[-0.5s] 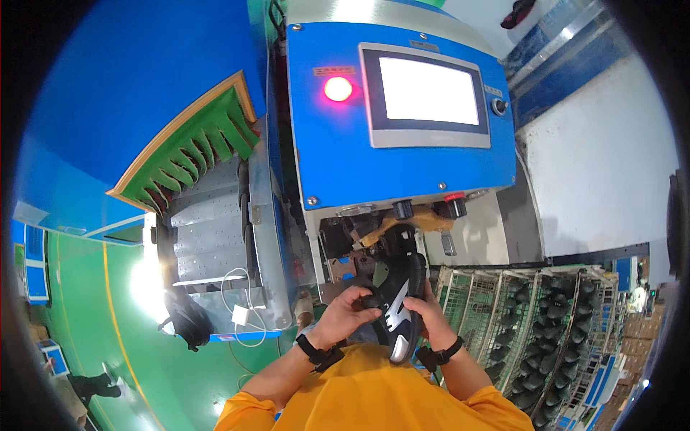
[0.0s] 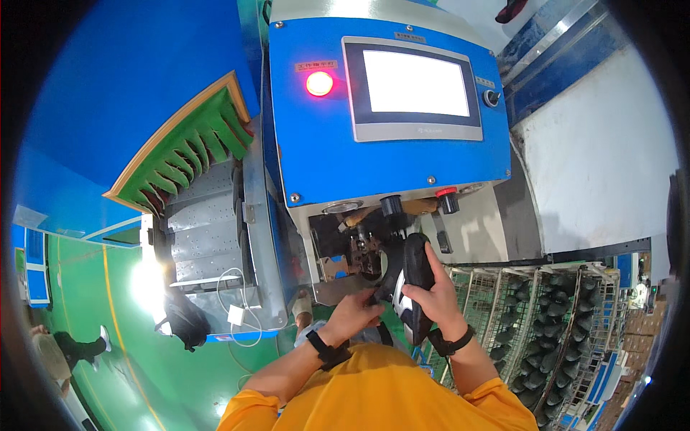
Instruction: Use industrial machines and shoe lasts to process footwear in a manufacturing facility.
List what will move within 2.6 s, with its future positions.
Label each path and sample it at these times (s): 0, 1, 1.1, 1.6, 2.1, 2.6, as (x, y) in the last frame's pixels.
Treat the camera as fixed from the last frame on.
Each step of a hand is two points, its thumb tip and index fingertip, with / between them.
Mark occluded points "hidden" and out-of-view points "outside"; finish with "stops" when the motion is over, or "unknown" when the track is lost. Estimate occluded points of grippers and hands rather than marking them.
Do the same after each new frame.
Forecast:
black sneaker with white markings: (411, 286) (396, 253) (394, 255) (360, 346) (370, 331) (382, 336)
dark green shoe last: hidden hidden hidden (381, 276) (464, 318) hidden
left hand: (383, 306)/(381, 300) (355, 292)/(360, 295) (360, 291)/(363, 294) (358, 320)/(366, 323) (366, 321)/(358, 320) (381, 333)/(367, 329)
right hand: (408, 287)/(428, 244) (386, 252)/(407, 216) (384, 270)/(407, 239) (384, 311)/(407, 288) (470, 330)/(458, 320) (495, 330)/(498, 323)

